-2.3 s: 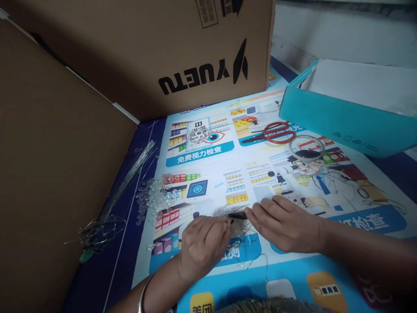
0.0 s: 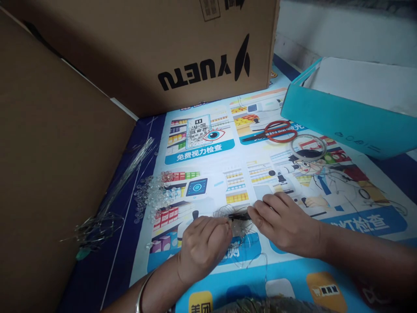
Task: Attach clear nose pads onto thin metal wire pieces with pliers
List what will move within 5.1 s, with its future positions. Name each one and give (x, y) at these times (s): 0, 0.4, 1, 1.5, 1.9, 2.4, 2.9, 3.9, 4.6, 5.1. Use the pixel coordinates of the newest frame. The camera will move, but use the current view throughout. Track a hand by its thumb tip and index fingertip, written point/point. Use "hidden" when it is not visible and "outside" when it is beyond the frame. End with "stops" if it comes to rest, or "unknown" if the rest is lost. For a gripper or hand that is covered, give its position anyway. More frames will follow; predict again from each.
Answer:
yellow-handled needle-nose pliers: (249, 215) (248, 215) (248, 214) (249, 214) (249, 213) (248, 213) (246, 214) (278, 180) stops
wire piece with clear nose pads: (239, 227) (239, 227) (239, 226) (241, 225) (241, 224) (240, 224) (239, 226) (234, 228) (241, 215) (240, 216)
left hand: (226, 228)/(227, 233) (227, 228)/(227, 233) (225, 226)/(226, 231) (221, 219)/(222, 220) (219, 215)/(221, 215) (219, 217)/(223, 214) (222, 218)/(223, 216) (222, 225)/(231, 221) (229, 199)/(234, 198) (231, 194)/(235, 194)
right hand: (260, 222)/(249, 212) (261, 226)/(251, 215) (260, 219)/(250, 212) (260, 219)/(251, 210) (260, 217)/(250, 210) (259, 216)/(249, 209) (258, 225)/(252, 215) (253, 248)/(234, 236) (260, 211)/(252, 209) (250, 212)/(246, 203)

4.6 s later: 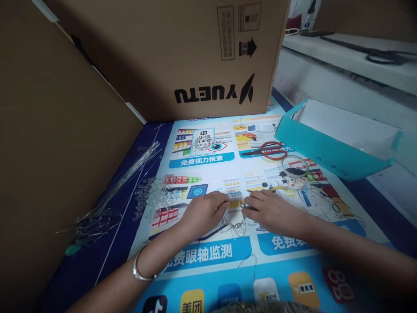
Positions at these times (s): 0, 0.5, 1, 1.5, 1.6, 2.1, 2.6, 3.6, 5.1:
right hand: (253, 216)/(246, 214) (244, 216)/(241, 209) (244, 216)/(237, 206) (246, 214)/(239, 210) (246, 211)/(240, 209) (239, 199)/(241, 203) (239, 199)/(237, 201) (238, 197)/(236, 200) (236, 197)/(231, 198)

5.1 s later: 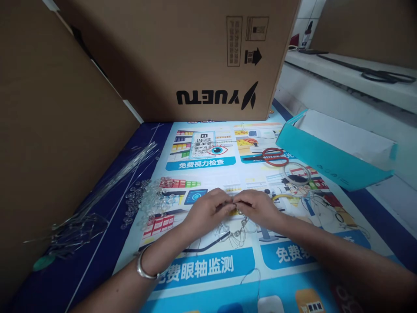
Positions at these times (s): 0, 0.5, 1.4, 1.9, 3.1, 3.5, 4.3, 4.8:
wire piece with clear nose pads: (238, 226) (236, 231) (238, 231) (238, 232) (239, 231) (238, 232) stops
left hand: (233, 207)/(235, 206) (231, 208)/(234, 209) (235, 212)/(236, 216) (236, 214)/(236, 217) (235, 210)/(233, 215) (237, 211)/(233, 216) (230, 208)/(227, 215) (235, 211)/(233, 218)
right hand: (238, 204)/(233, 205) (242, 214)/(240, 209) (244, 214)/(244, 212) (243, 212)/(243, 211) (241, 212)/(241, 213) (240, 212)/(240, 211) (241, 211)/(242, 213) (240, 212)/(241, 215)

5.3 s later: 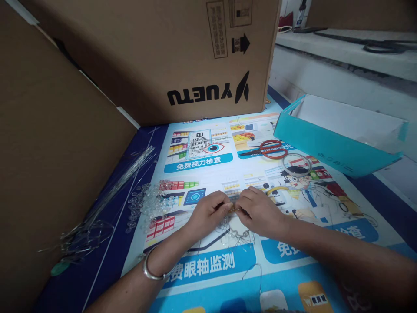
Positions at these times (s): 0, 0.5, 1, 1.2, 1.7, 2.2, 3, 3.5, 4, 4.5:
yellow-handled needle-nose pliers: (274, 190) (274, 190) (268, 196) (266, 197) (258, 206) (251, 205) (251, 208) (251, 209) stops
left hand: (230, 204)/(229, 210) (234, 210)/(236, 212) (229, 207)/(231, 207) (227, 206)/(229, 207) (227, 207)/(229, 207) (225, 210)/(228, 210) (227, 213)/(229, 214) (227, 215)/(229, 217) stops
right hand: (239, 210)/(241, 211) (237, 212)/(238, 210) (267, 210)/(260, 193) (268, 205)/(261, 195) (257, 211)/(257, 208) (253, 208)/(254, 206) (254, 210)/(254, 207) (256, 211)/(254, 210) stops

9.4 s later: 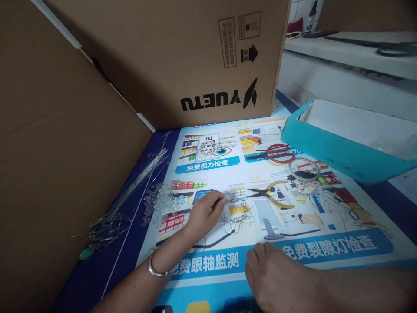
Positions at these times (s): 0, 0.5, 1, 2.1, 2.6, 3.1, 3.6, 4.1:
thin bent wire strand: (259, 245) (255, 221) (249, 207) hidden hidden hidden hidden hidden
right hand: (259, 281)/(258, 275) (268, 233)/(267, 236) (260, 215)/(257, 216) (235, 191)/(228, 192) (235, 193)/(234, 194) (235, 194)/(238, 198) (240, 191)/(242, 195) (236, 194)/(238, 197)

